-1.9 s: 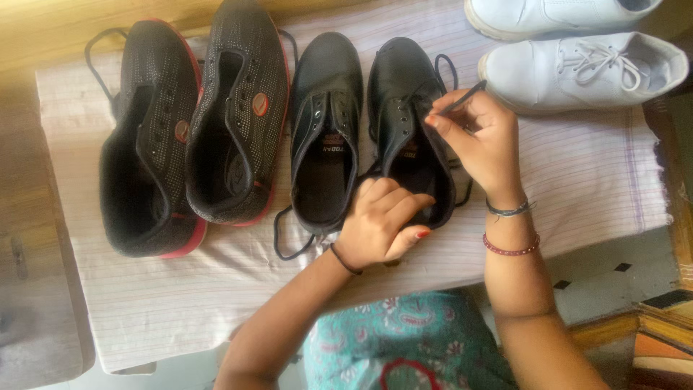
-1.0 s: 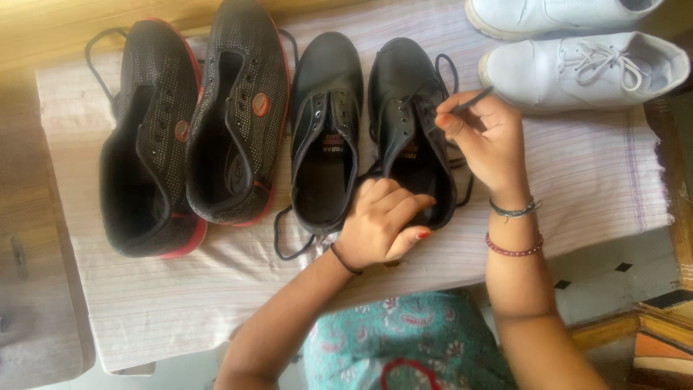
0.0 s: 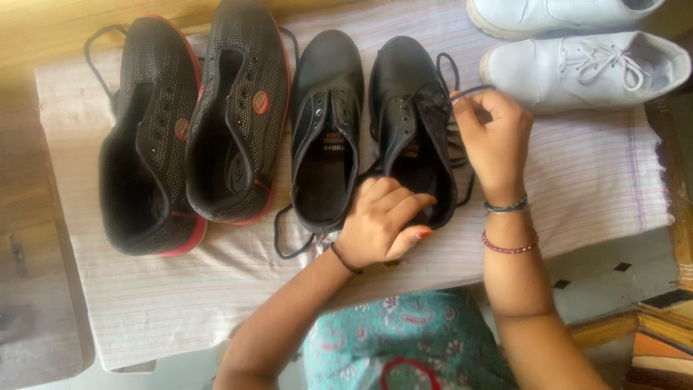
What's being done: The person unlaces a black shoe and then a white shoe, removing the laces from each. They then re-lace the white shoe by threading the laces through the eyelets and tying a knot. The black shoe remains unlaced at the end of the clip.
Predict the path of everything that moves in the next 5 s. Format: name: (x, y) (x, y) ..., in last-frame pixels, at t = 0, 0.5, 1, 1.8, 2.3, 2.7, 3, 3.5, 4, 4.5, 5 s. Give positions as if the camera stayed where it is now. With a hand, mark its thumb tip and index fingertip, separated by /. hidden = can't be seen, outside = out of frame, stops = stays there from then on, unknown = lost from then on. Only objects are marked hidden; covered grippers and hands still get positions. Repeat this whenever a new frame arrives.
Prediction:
black shoelace: (457, 97) (455, 90) (452, 83) (463, 78) (465, 79) (467, 78) (467, 76) (468, 77) (467, 79) stops
left hand: (430, 232)/(429, 200) (430, 232)/(428, 202) (425, 192)/(414, 171) (399, 187)/(342, 133) (406, 186)/(397, 151) (398, 193)/(412, 179) (399, 194)/(414, 180) (402, 195)/(417, 182) (405, 198)/(420, 185) (400, 194)/(421, 181) (401, 199)/(422, 185)
right hand: (457, 95)/(461, 101) (445, 95)/(451, 96) (449, 112)/(443, 102) (433, 133)/(418, 112) (428, 137)/(412, 112) (413, 138)/(414, 111) (414, 140)/(413, 109) (416, 134)/(413, 106) (409, 136)/(422, 127) (402, 151)/(420, 141) (411, 137)/(418, 128)

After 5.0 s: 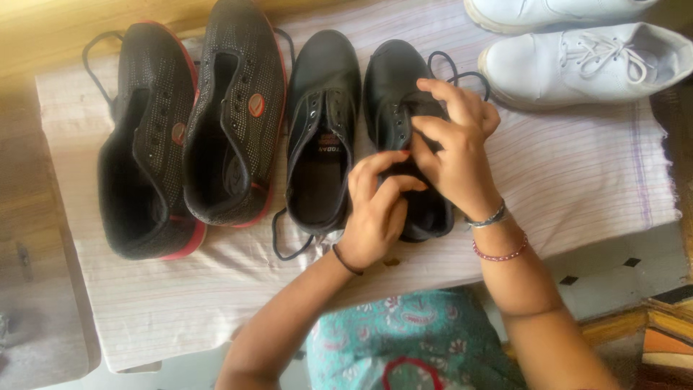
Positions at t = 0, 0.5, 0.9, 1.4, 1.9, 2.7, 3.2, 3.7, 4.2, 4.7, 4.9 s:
black leather shoe: (405, 134) (406, 139) (407, 140) (407, 139) (408, 139) (407, 140) (409, 141) (409, 139) (408, 141) (411, 158) (411, 159)
black shoelace: (456, 78) (443, 80) (443, 113) (441, 87) (443, 98) (442, 98) (443, 98) (444, 93) (442, 105) (445, 117) (446, 118)
left hand: (397, 199)/(417, 185) (396, 199)/(418, 188) (397, 200)/(416, 185) (401, 198)/(417, 174) (401, 199)/(411, 177) (415, 207)/(427, 183) (410, 203)/(421, 171) (411, 209)/(422, 181) (414, 202)/(417, 183) (400, 183)/(403, 173) (410, 185)/(408, 174)
right hand: (406, 137)/(412, 128) (413, 144)/(429, 156) (433, 165)/(436, 166) (426, 169)/(432, 167) (442, 192)/(454, 193) (440, 189)/(447, 191) (439, 158)/(429, 162) (410, 159)/(409, 151) (421, 155)/(434, 151) (451, 209)/(453, 203) (442, 214)/(442, 207)

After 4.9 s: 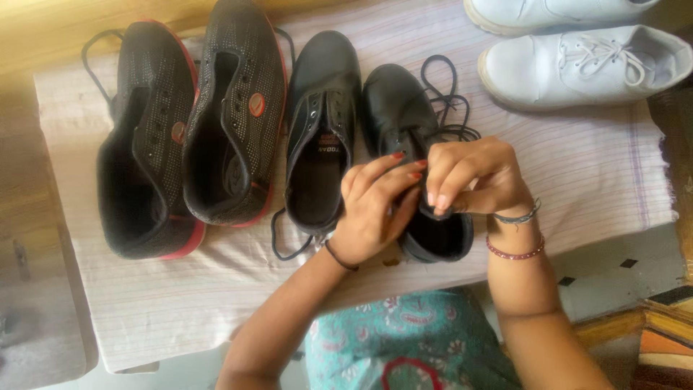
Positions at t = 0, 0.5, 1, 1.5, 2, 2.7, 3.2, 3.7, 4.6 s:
black shoelace: (450, 117) (447, 105) (447, 106) (448, 104) (453, 128) (448, 115) (443, 104) (444, 109) (459, 138)
left hand: (412, 185)/(411, 174) (405, 190)/(409, 185) (409, 193)/(412, 186) (396, 188)/(412, 173) (395, 187)/(412, 168) (439, 229)/(433, 213) (408, 256)/(399, 251) (438, 249)/(432, 210) (433, 236)/(427, 211)
right hand: (445, 214)/(446, 207) (423, 185)/(421, 175) (410, 176)/(415, 162) (422, 153)/(424, 145) (454, 241)/(461, 224) (476, 178)/(475, 152) (436, 131)/(441, 128) (427, 120)/(432, 117) (431, 145)/(435, 135)

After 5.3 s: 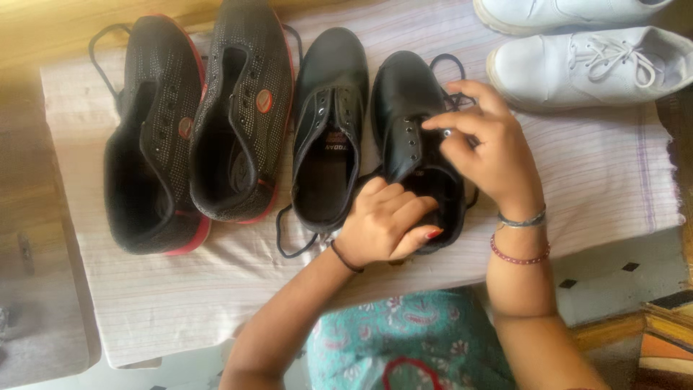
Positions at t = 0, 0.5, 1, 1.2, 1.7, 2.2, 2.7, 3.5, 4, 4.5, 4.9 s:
black shoelace: (455, 103) (456, 100) (456, 92) (464, 94) (458, 74) (456, 91) (463, 93) (460, 95) (467, 102) (465, 101) (467, 108)
left hand: (437, 230)/(431, 205) (438, 231)/(431, 206) (444, 230)/(430, 209) (445, 228)/(430, 204) (446, 228)/(429, 212) (444, 224)/(432, 206) (442, 219)/(428, 212) (440, 215)/(429, 211) (437, 215)/(433, 197) (436, 206)/(422, 192) (431, 207)/(432, 178)
right hand: (447, 132)/(428, 122) (434, 133)/(429, 125) (431, 146)/(436, 138) (435, 150)/(442, 143) (430, 160)/(439, 143) (438, 144)/(437, 136) (427, 169)/(439, 159) (443, 155)/(441, 152) (422, 171)/(432, 163) (424, 177)/(436, 148) (427, 166)/(434, 151)

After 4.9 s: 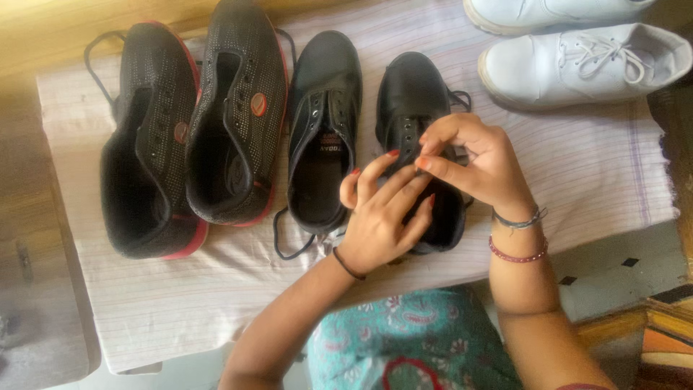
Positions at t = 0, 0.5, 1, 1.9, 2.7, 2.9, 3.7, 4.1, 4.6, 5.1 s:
black shoelace: (459, 104) (458, 144) (458, 109) (462, 132) (418, 160) (410, 162) (456, 133) (454, 133) (466, 177) (465, 124)
left hand: (427, 203)/(427, 173) (416, 193)/(424, 179) (429, 198)/(426, 183) (415, 193)/(412, 175) (401, 201)/(369, 188) (399, 208)/(364, 192) (434, 240)/(427, 229) (444, 225)/(437, 210) (431, 202)/(406, 218) (433, 214)/(434, 201)
right hand: (422, 162)/(428, 148) (433, 164)/(428, 140) (429, 149)/(435, 149) (422, 226)/(427, 215) (437, 148)/(443, 111) (435, 149)/(435, 116) (436, 138)/(434, 121) (435, 140)/(432, 123) (456, 126)/(442, 116) (435, 112)/(432, 101)

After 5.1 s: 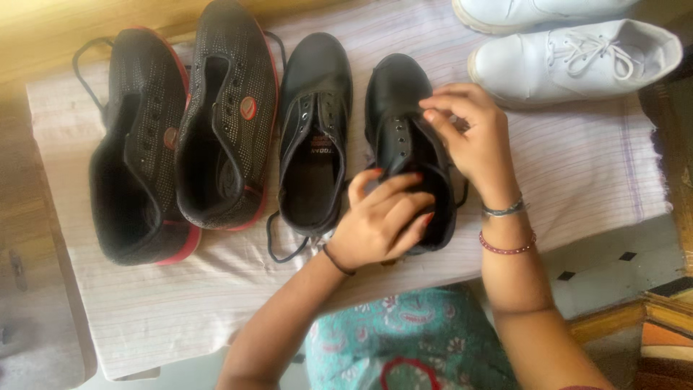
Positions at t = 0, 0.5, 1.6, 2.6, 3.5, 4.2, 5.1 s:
black shoelace: (457, 124) (451, 119) (438, 101) (457, 129) (458, 132) (446, 115) (441, 88)
left hand: (426, 215)/(427, 202) (431, 221)/(426, 214) stops
right hand: (427, 112)/(424, 100) (429, 102)/(432, 104) (437, 101)/(445, 98) (504, 77)/(490, 71) (490, 95)/(483, 94) (427, 117)/(420, 107) (431, 112)/(419, 91)

